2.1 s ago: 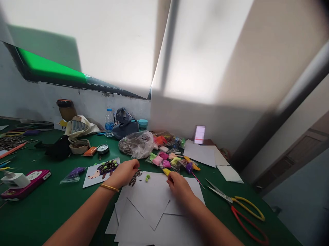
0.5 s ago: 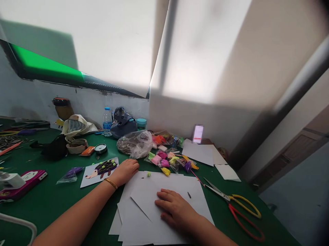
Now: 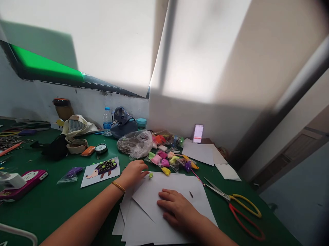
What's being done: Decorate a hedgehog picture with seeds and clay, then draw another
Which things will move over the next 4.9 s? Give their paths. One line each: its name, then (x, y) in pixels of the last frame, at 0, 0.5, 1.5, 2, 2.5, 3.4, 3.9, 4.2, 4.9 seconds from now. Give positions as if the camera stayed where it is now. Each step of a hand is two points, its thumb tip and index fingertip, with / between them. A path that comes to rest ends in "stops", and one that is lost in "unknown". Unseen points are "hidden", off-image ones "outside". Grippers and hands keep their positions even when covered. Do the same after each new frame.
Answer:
small white paper card: (151, 200) (156, 205) (154, 203) (160, 202) (160, 202) (160, 202) (159, 200) (162, 199) (168, 201)
small green clay lump: (151, 176) (149, 174) (145, 169) (149, 168) (151, 169) (154, 172) (149, 169) (148, 169) (146, 171)
peach clay packet: (171, 154) (171, 154) (171, 154) (171, 154) (171, 154) (171, 154) (171, 154) (171, 156) (175, 163)
left hand: (147, 172)/(147, 171) (155, 178)/(156, 178) (147, 164)/(148, 166) (154, 168)/(153, 166) unknown
right hand: (165, 217)/(156, 204) (194, 195)/(191, 195) (157, 206)/(154, 189) (165, 188)/(160, 182) (171, 181)/(167, 179) (166, 190)/(163, 186) (168, 187)/(163, 188) (173, 159)/(171, 158) (175, 158)/(175, 163)

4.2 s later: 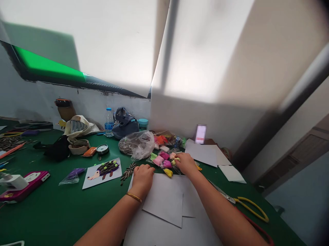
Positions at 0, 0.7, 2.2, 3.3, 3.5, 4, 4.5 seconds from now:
small white paper card: (164, 202) (171, 204) (171, 202) (169, 200) (172, 199) (173, 202) (172, 204)
peach clay packet: (173, 156) (178, 164) (176, 167) stops
left hand: (152, 173)/(155, 173) (171, 222)/(179, 196) (165, 202)/(163, 188) (161, 186)/(163, 188) (160, 186)/(161, 188) (159, 193)/(160, 188) (161, 194)/(161, 194)
right hand: (176, 160)/(174, 159) (178, 159)/(177, 164) (182, 169)/(176, 165) (181, 182)/(178, 181) (183, 182)/(181, 183) (184, 177)/(181, 178) (167, 152)/(168, 149)

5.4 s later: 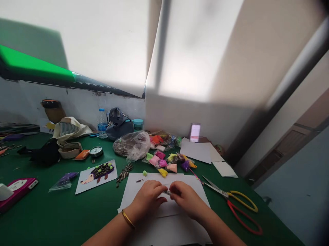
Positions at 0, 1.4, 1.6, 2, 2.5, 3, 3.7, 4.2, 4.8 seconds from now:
white marker with blue end: (168, 193) (184, 193) (185, 194) (183, 195) (217, 175) (177, 191) (172, 197) stops
clear marker cap: hidden (171, 193) (172, 192) (171, 198) (137, 182) (155, 197) (154, 196) (154, 194) (156, 195)
right hand: (172, 195)/(169, 193) (181, 187)/(177, 190) (182, 188)/(178, 191) (179, 188)/(175, 195) (208, 169)/(208, 175) (173, 185)/(170, 187) (167, 194)/(166, 198) stops

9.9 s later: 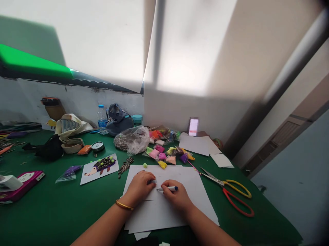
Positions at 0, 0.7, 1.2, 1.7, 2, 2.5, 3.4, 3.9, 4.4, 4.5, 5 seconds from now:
white marker with blue end: (168, 189) (168, 189) (168, 188) (168, 188) (170, 187) (171, 184) (168, 189) (169, 189) (172, 188) (173, 187) (175, 186)
right hand: (164, 186)/(161, 190) (164, 185)/(161, 190) (163, 186)/(160, 190) (164, 186)/(161, 190) (166, 184)/(164, 189) (167, 181)/(165, 184) (164, 187)/(160, 191) (165, 187)/(162, 191) (169, 186)/(166, 191) (170, 185)/(167, 190) (172, 183)/(169, 188)

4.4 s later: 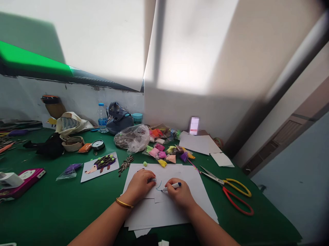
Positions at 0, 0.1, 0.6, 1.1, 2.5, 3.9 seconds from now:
right hand: (169, 184)/(166, 189) (170, 184)/(167, 188) (172, 182)/(169, 186) (172, 181)/(169, 186) (168, 179)/(165, 181) (171, 178)/(168, 181)

